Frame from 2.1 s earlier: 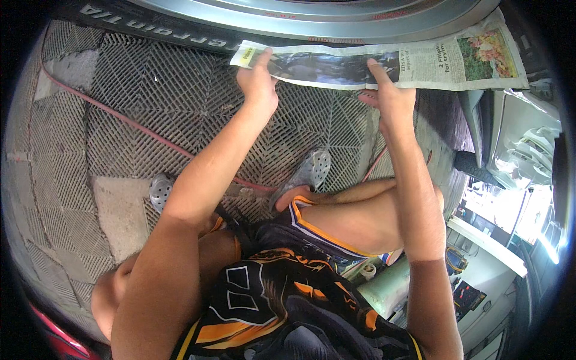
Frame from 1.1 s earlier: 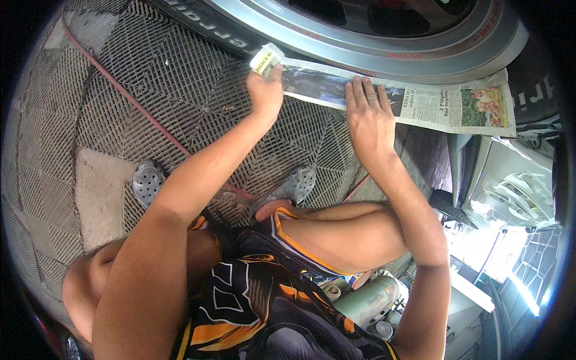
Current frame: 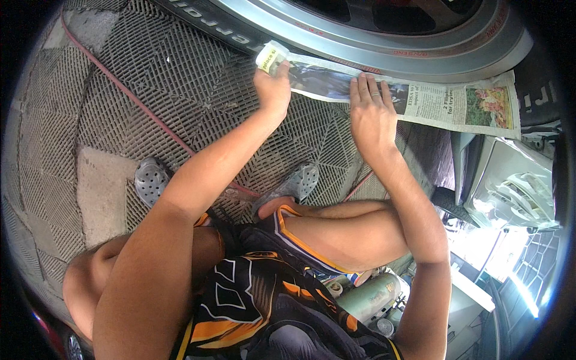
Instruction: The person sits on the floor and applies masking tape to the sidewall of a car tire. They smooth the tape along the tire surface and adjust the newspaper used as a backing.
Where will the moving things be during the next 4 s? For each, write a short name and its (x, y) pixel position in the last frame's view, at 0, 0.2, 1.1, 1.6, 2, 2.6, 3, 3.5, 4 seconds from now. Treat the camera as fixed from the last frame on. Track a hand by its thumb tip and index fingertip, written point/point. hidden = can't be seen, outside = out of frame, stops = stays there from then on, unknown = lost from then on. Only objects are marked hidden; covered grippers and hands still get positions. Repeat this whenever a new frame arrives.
folded newspaper strip: (394, 97) (395, 96) (394, 97) (391, 96) (391, 97) (385, 96) stops
left hand: (285, 63)/(280, 59) (285, 64)/(280, 59) (297, 53)/(282, 45) (298, 52)/(282, 42) (293, 49)/(280, 40) (288, 49)/(278, 40) stops
right hand: (362, 101)/(358, 78) (362, 101)/(358, 77) (353, 100)/(349, 76) (335, 95)/(333, 73) stops

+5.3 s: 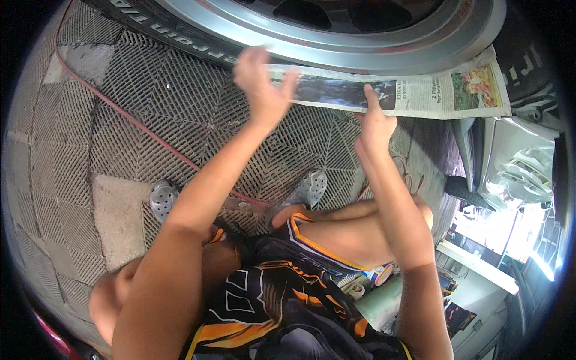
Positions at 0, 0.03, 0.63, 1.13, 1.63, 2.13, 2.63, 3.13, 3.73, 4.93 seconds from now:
left hand: (297, 77)/(268, 56) (322, 86)/(297, 50) (335, 92)/(348, 78) (334, 94)/(356, 77) (333, 90)/(357, 74) (328, 91)/(345, 73) (333, 103)/(353, 76) (368, 89)/(374, 76) (369, 88)/(377, 79) (374, 87)/(383, 78)
right hand: (369, 89)/(372, 89) (371, 87)/(374, 86) (367, 87)/(368, 86) (367, 89)/(370, 85) (381, 84)/(381, 82) (383, 83)/(387, 81) (381, 84)/(385, 80) (382, 84)/(384, 82) (384, 85)/(384, 84) (394, 82)/(396, 81)

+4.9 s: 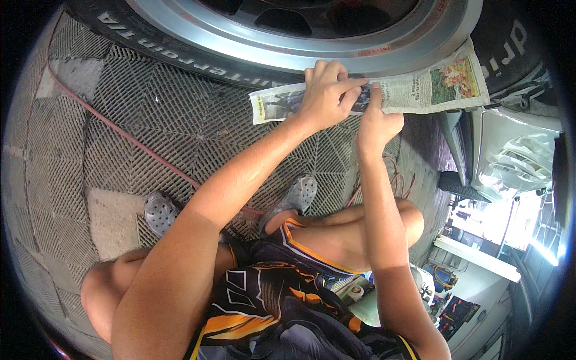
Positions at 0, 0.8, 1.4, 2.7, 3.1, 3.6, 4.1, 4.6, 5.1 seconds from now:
left hand: (356, 91)/(365, 82) (359, 95)/(368, 83) (352, 93)/(362, 81) (308, 110)/(322, 89) (292, 101)/(315, 86) (245, 80)/(233, 86) (250, 81)/(241, 79) stops
right hand: (376, 85)/(378, 84) (380, 85)/(378, 83) (361, 94)/(361, 91) (343, 92)/(345, 87) (341, 91)/(343, 87) (324, 93)/(325, 93) (284, 143)/(291, 130) (319, 112)/(309, 87) (318, 110)/(312, 87)

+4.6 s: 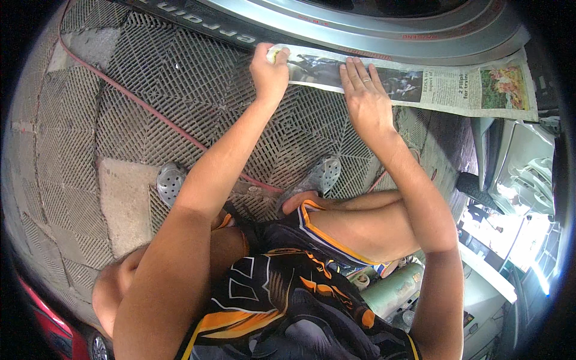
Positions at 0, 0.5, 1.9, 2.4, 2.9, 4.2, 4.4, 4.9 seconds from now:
right hand: (353, 92)/(346, 65) (353, 90)/(348, 65) (354, 86)/(348, 63) (354, 84)/(347, 62) (351, 80)/(347, 61) (333, 94)/(341, 65) (330, 103)/(332, 82) (354, 65)/(349, 63)

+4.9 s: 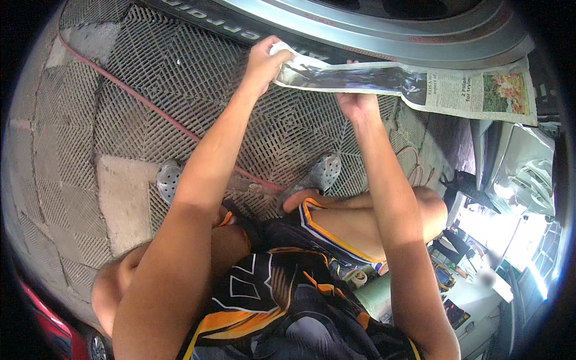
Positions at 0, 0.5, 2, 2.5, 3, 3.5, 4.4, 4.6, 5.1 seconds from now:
left hand: (291, 56)/(289, 49) (285, 49)/(283, 41) (286, 45)/(278, 42) (288, 46)/(280, 42) (290, 49)/(282, 48) (292, 47)/(282, 45) (290, 37)/(280, 35) stops
right hand: (356, 65)/(351, 62) (365, 58)/(352, 49) (367, 92)/(362, 65) (370, 98)/(374, 68) (380, 98)/(378, 66) (370, 92)/(367, 62) (339, 80)/(335, 58) (342, 80)/(336, 58) unknown

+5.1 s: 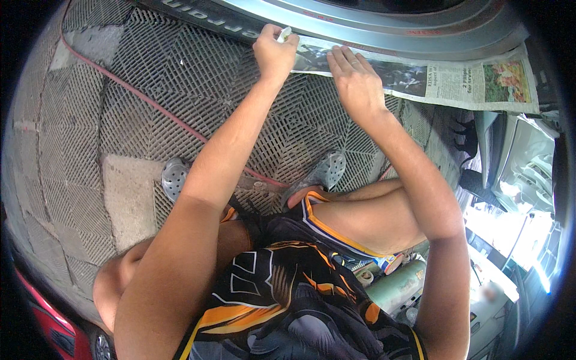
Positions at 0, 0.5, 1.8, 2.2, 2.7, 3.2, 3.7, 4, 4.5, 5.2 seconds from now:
folded newspaper strip: (409, 79) (406, 79) (383, 77) (406, 79) (408, 79) (408, 80) (406, 79) (396, 79) (355, 65) (393, 77)
left hand: (293, 36)/(283, 33) (291, 37)/(280, 34) (268, 30)/(257, 28) (292, 37)/(281, 31) (293, 36)/(282, 30) (293, 35)/(281, 29) (291, 34)/(278, 28) (290, 33)/(275, 27) (280, 38)/(273, 33) (293, 36)/(285, 32)

